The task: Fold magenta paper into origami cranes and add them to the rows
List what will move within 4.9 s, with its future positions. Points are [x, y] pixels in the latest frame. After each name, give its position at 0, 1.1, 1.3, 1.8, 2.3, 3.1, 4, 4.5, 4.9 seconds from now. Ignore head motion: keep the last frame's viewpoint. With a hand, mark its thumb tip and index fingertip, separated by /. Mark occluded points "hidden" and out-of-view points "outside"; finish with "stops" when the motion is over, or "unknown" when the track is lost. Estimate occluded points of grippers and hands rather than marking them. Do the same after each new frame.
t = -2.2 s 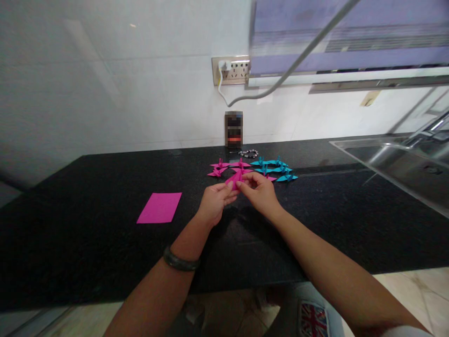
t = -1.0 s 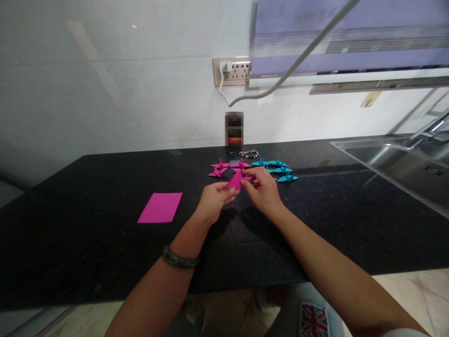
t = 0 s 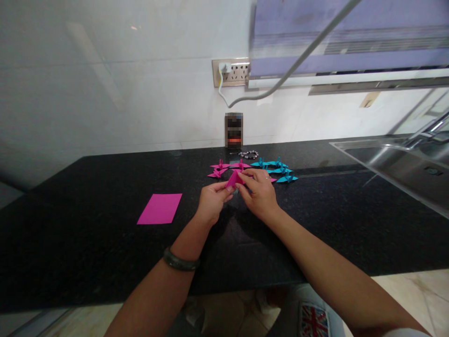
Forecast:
partly folded magenta paper crane: [233, 180] [233, 182] [233, 182] [235, 184] [236, 186] [232, 185] [241, 186] [240, 193] [239, 194]
left hand: [236, 186]/[235, 182] [237, 188]/[236, 182] [237, 188]/[236, 182] [239, 190]/[238, 185] [240, 191]/[239, 194] [233, 189]/[234, 184] [233, 182]/[238, 184] [238, 187]/[242, 186] [239, 187]/[239, 188]
right hand: [241, 185]/[237, 175] [242, 184]/[236, 172] [242, 183]/[236, 173] [244, 182]/[241, 181] [239, 187]/[236, 185] [233, 191]/[232, 193] [240, 182]/[241, 186] [240, 185]/[240, 185] [242, 184]/[241, 189]

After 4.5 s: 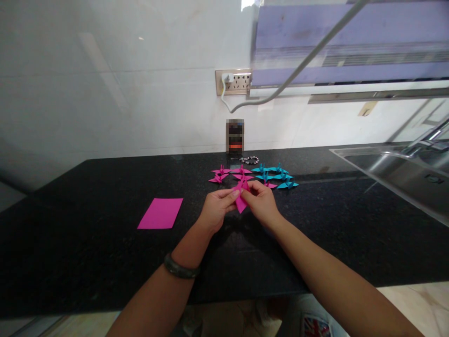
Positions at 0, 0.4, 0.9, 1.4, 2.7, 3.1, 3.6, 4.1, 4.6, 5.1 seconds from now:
partly folded magenta paper crane: [241, 198] [240, 200] [240, 200] [236, 198] [233, 199] [233, 200] [233, 199] [232, 200] [234, 201] [237, 198]
left hand: [240, 192]/[243, 192] [240, 193]/[240, 194] [239, 196]/[239, 197] [231, 186]/[228, 180] [230, 189]/[233, 191] [230, 189]/[232, 194] [236, 191]/[236, 192] [239, 199]/[234, 188] [239, 202]/[237, 189] [238, 204]/[237, 189]
right hand: [241, 191]/[241, 190] [243, 190]/[242, 195] [247, 186]/[240, 185] [241, 193]/[241, 197] [236, 196]/[235, 193] [235, 197]/[236, 194] [237, 194]/[237, 193] [236, 197]/[236, 195] [236, 197]/[239, 200] [244, 184]/[245, 197]

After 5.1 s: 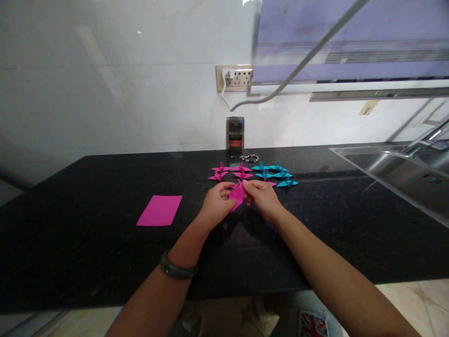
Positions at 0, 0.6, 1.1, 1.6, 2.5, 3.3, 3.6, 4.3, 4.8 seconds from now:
left hand: [237, 202]/[237, 187] [240, 198]/[235, 185] [238, 198]/[234, 185] [233, 188]/[235, 187] [237, 193]/[239, 190] [235, 192]/[238, 190] [234, 191]/[237, 191] [235, 192]/[236, 193] [229, 188]/[231, 192]
right hand: [244, 181]/[244, 194] [235, 195]/[237, 194] [237, 193]/[239, 188] [235, 194]/[236, 198] [239, 191]/[239, 198] [238, 192]/[240, 200] [237, 192]/[238, 200] [235, 192]/[237, 200] [234, 196]/[236, 198]

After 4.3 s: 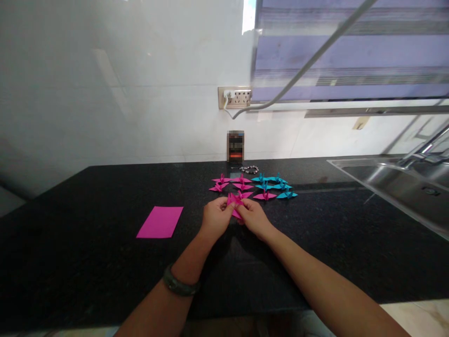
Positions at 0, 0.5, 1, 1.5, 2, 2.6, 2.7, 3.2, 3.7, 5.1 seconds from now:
partly folded magenta paper crane: [235, 205] [232, 204] [234, 205] [235, 207] [235, 207] [233, 206] [236, 206] [238, 214] [235, 212] [233, 217]
left hand: [235, 204]/[236, 205] [229, 199]/[231, 204] [235, 202]/[235, 202] [234, 201]/[235, 201] [237, 200]/[236, 201] [219, 189]/[234, 197] [232, 194]/[234, 195] [237, 208]/[236, 193] [240, 203]/[240, 204] [241, 207]/[241, 211]
right hand: [235, 204]/[237, 212] [235, 208]/[236, 210] [239, 198]/[238, 200] [235, 202]/[236, 201] [236, 204]/[238, 203] [235, 203]/[236, 202] [236, 201]/[237, 201] [238, 204]/[237, 203] [242, 199]/[240, 200] [243, 200]/[244, 205]

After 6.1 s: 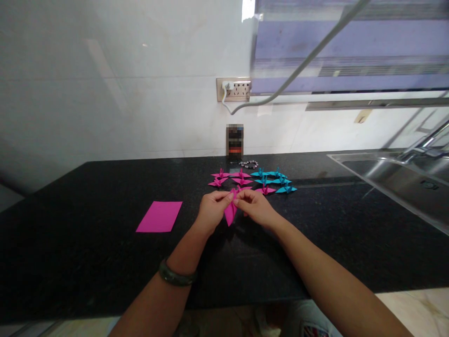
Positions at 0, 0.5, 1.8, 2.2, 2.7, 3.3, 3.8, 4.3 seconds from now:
partly folded magenta paper crane: [231, 208] [232, 205] [241, 197] [236, 195] stops
right hand: [235, 201]/[237, 204] [236, 198]/[237, 202] [242, 196]/[237, 195] [240, 196]/[239, 193] [241, 194]/[236, 191] [245, 191]/[240, 195] [245, 190]/[242, 199] [236, 197]/[235, 195]

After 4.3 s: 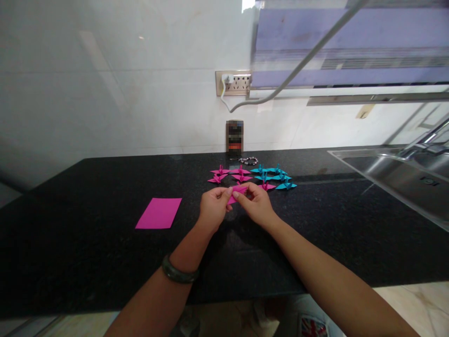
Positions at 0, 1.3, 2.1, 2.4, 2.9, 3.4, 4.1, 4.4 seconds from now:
left hand: [233, 189]/[235, 193] [240, 194]/[240, 193] [238, 195]/[239, 193] [238, 193]/[238, 192] [239, 196]/[242, 190] [245, 199]/[244, 198] [240, 194]/[244, 195] [241, 195]/[243, 193]
right hand: [236, 194]/[235, 191] [237, 193]/[237, 191] [245, 184]/[242, 190] [250, 180]/[245, 193] [241, 188]/[240, 189] stops

